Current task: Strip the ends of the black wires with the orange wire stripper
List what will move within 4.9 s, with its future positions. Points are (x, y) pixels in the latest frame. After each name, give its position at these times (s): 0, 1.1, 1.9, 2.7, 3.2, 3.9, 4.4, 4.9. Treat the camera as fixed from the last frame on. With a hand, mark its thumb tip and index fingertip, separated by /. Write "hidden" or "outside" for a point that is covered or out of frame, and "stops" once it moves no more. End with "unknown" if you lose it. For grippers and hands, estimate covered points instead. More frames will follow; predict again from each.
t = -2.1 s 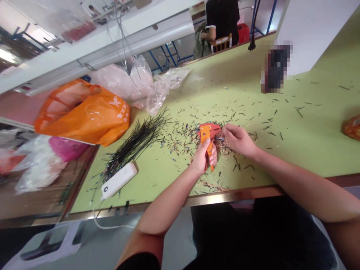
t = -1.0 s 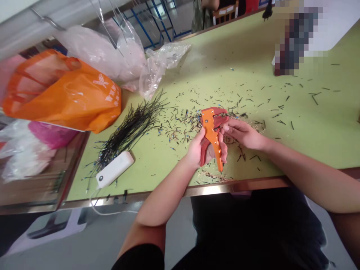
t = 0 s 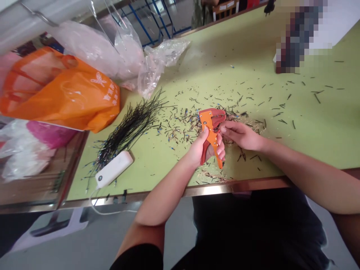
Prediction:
thin black wire: (220, 124) (220, 123) (227, 115) (228, 115) (225, 114) (226, 116) (224, 122) (220, 126)
left hand: (205, 121)/(217, 145) (206, 120)/(213, 145) (213, 130)/(221, 143) (219, 128)/(219, 148) (213, 124)/(215, 146) (201, 123)/(216, 139) (207, 127)/(223, 140) (204, 123)/(215, 147)
right hand: (220, 130)/(222, 139) (217, 127)/(222, 137) (229, 118)/(237, 126) (230, 118)/(237, 126) (225, 116)/(232, 126) (228, 119)/(226, 128) (224, 128)/(226, 138) (219, 131)/(221, 140)

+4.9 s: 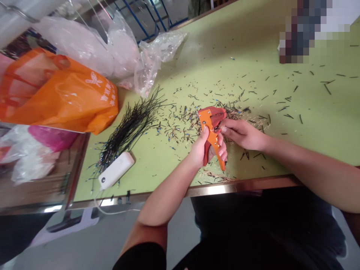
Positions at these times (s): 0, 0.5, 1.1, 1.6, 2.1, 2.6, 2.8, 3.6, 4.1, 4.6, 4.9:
orange wire stripper: (210, 127) (211, 127) (208, 127) (188, 116) (203, 120) (229, 139) (225, 141) (228, 141) (235, 153) (231, 146) (218, 129)
thin black wire: (221, 124) (221, 125) (221, 120) (224, 113) (233, 93) (252, 89) (259, 89) (256, 93) (256, 92) (255, 92) (232, 109)
left hand: (204, 121)/(217, 146) (208, 121)/(218, 147) (203, 120)/(217, 146) (200, 121)/(206, 127) (202, 127)/(200, 110) (216, 140)/(226, 125) (210, 139)/(224, 128) (213, 139)/(225, 128) (218, 144)/(239, 130) (217, 140)/(228, 132) (209, 129)/(213, 118)
right hand: (220, 130)/(223, 138) (220, 129)/(223, 137) (222, 125)/(227, 133) (226, 120)/(222, 122) (226, 118)/(222, 121) (233, 116)/(232, 118) (233, 111)/(233, 115) (232, 116)/(230, 119) (230, 114)/(230, 118) (229, 112)/(230, 117) (230, 110)/(227, 113)

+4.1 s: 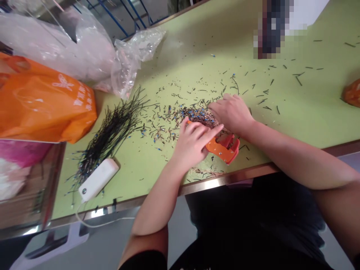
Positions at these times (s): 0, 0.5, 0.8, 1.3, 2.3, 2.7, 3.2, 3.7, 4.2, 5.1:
orange wire stripper: (220, 148) (216, 141) (203, 125) (213, 139) (166, 117) (173, 118) (175, 122) (174, 125) (171, 126) (171, 126)
thin black wire: (236, 86) (235, 86) (214, 105) (204, 127) (215, 104) (211, 111) (202, 130) (207, 129) (209, 131) (212, 126)
left hand: (204, 140)/(222, 125) (203, 137)/(212, 127) (194, 126)/(196, 114) (200, 133)/(209, 119) (178, 117)/(191, 106) (166, 112)/(192, 98) (165, 114)/(192, 100) (160, 115)/(190, 99) (186, 117)/(194, 98) (164, 112)/(191, 104)
right hand: (214, 110)/(214, 114) (212, 108)/(214, 113) (212, 105)/(210, 109) (201, 131)/(198, 133) (212, 106)/(216, 116) (209, 113)/(210, 120) (203, 138)/(194, 133) (200, 136)/(194, 136) (202, 137)/(203, 142) (203, 129)/(212, 138)

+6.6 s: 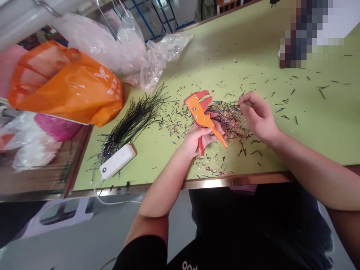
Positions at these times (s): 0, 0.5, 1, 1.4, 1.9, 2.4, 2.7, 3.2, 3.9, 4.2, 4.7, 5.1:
orange wire stripper: (201, 116) (213, 124) (215, 121) (216, 118) stops
thin black wire: (238, 105) (228, 111) (230, 109) (239, 102) (233, 114) (232, 114) (229, 118) (229, 117) (225, 123) (230, 114) stops
left hand: (212, 129)/(218, 114) (220, 144)/(226, 136) (221, 139)/(225, 132) (218, 133)/(222, 128) (216, 131)/(219, 121) (217, 131)/(219, 115) (217, 131)/(220, 114) (216, 130)/(217, 118) stops
right hand: (238, 103)/(240, 109) (228, 116)/(228, 122) (229, 114)/(229, 120) (236, 109)/(238, 110) (232, 119)/(232, 121) (233, 117)/(232, 121) (233, 117)/(230, 123) (231, 119)/(229, 124) (228, 121)/(226, 127) (233, 115)/(231, 121) stops

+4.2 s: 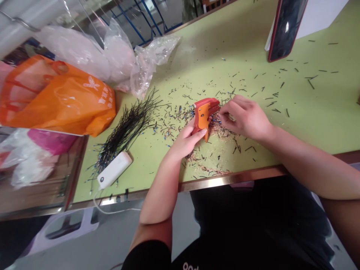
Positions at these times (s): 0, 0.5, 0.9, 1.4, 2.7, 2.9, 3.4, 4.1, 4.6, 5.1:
orange wire stripper: (204, 116) (204, 116) (204, 116) (200, 114) (202, 119) (201, 119) (203, 118) (192, 115) (196, 118) (204, 122)
thin black wire: (220, 113) (219, 113) (221, 112) (221, 101) (218, 105) (217, 105) (219, 104) (225, 101) (219, 105) (217, 114)
left hand: (207, 130)/(210, 119) (208, 130)/(209, 116) (208, 130)/(210, 117) (205, 128)/(207, 123) (213, 134)/(211, 133) (214, 133)/(211, 133) (218, 130)/(211, 134) (200, 124)/(198, 130) (200, 127)/(208, 130) (210, 138)/(217, 138)
right hand: (223, 113)/(222, 119) (223, 114)/(222, 119) (223, 114)/(222, 119) (227, 102)/(225, 101) (220, 106)/(221, 107) (221, 106)/(221, 107) (220, 105)/(220, 109) (229, 94)/(230, 103) (221, 106)/(221, 113) (214, 119)/(213, 125)

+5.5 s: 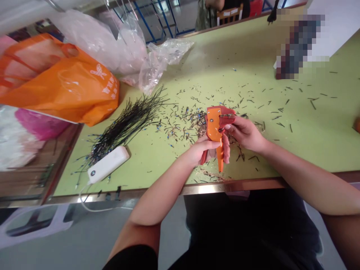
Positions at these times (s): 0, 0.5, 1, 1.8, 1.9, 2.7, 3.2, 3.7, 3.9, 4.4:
orange wire stripper: (215, 127) (214, 126) (213, 125) (211, 122) (206, 120) (212, 123) stops
thin black wire: (227, 122) (225, 121) (224, 122) (226, 117) (227, 113) (230, 112) (230, 113) stops
left hand: (220, 144)/(223, 145) (225, 139)/(219, 145) (226, 139)/(218, 144) (222, 134)/(215, 139) (217, 132)/(212, 136) (219, 139)/(219, 138) (220, 140)/(220, 138) (224, 138)/(219, 141) (225, 137)/(219, 143) (227, 137)/(218, 144)
right hand: (225, 126)/(220, 130) (223, 125)/(223, 131) (222, 126)/(220, 130) (225, 120)/(224, 126) (228, 116)/(228, 122) (231, 113)/(233, 116) (231, 115)/(232, 116) (230, 120)/(235, 117) (230, 120)/(235, 117) (231, 117)/(236, 117)

